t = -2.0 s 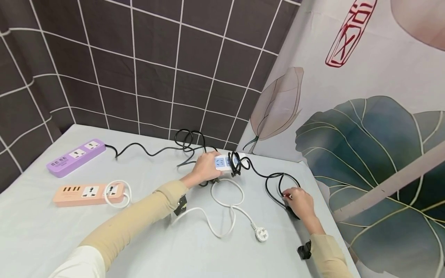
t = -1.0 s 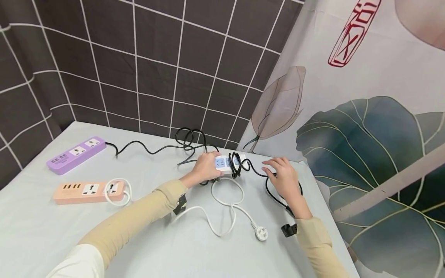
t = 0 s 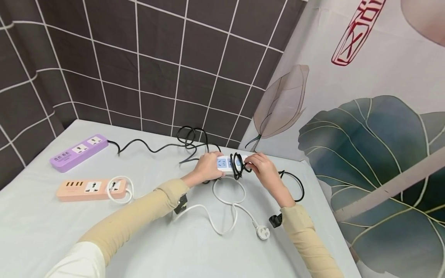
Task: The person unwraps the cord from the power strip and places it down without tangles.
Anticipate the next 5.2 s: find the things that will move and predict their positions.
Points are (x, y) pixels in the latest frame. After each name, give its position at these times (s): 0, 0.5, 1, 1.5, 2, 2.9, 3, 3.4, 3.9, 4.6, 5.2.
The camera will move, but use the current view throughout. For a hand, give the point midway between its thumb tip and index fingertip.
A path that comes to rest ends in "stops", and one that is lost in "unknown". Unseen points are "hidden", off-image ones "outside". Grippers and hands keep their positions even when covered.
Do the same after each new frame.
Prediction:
white power strip with blue sockets: (228, 164) (228, 159) (229, 158) (229, 162) (228, 166) (227, 165) (226, 164) (224, 157) stops
black power cord with plug: (282, 173) (283, 173) (272, 193) (270, 185) (269, 183) (271, 175) (272, 175) (272, 176) (271, 177) (272, 176) (277, 167)
left hand: (226, 166) (224, 163) (223, 161) (225, 165) (224, 167) (222, 166) (222, 165) (218, 160) stops
right hand: (248, 164) (252, 171) (262, 174) (266, 169) (269, 163) (286, 165) (287, 167) (286, 176) (284, 180) (280, 181) (257, 173)

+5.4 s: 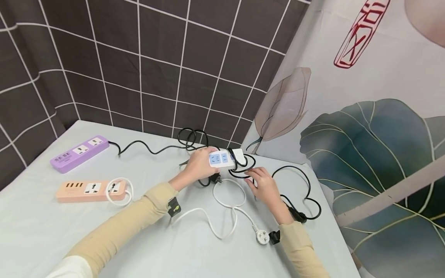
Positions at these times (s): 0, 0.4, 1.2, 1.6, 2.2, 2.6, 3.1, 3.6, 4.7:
black power cord with plug: (275, 172) (275, 173) (271, 179) (274, 181) (278, 178) (274, 175) (287, 174) (283, 176) (274, 170)
right hand: (249, 177) (248, 180) (273, 178) (282, 179) (287, 178) (276, 176) (260, 167) (255, 166) (271, 169)

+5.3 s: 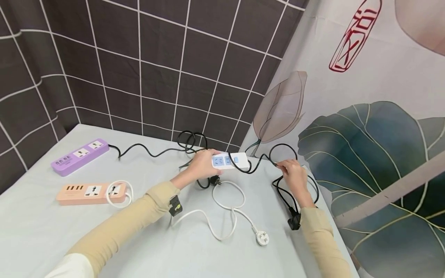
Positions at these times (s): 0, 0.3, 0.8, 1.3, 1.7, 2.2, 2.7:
black power cord with plug: (277, 176) (284, 175) (287, 175) (291, 180) (292, 182) stops
left hand: (224, 163) (226, 164) (229, 162) (232, 165) (232, 167) (230, 168) (221, 158)
right hand: (282, 165) (299, 165) (313, 178) (312, 191) (308, 200) (301, 196) (267, 182)

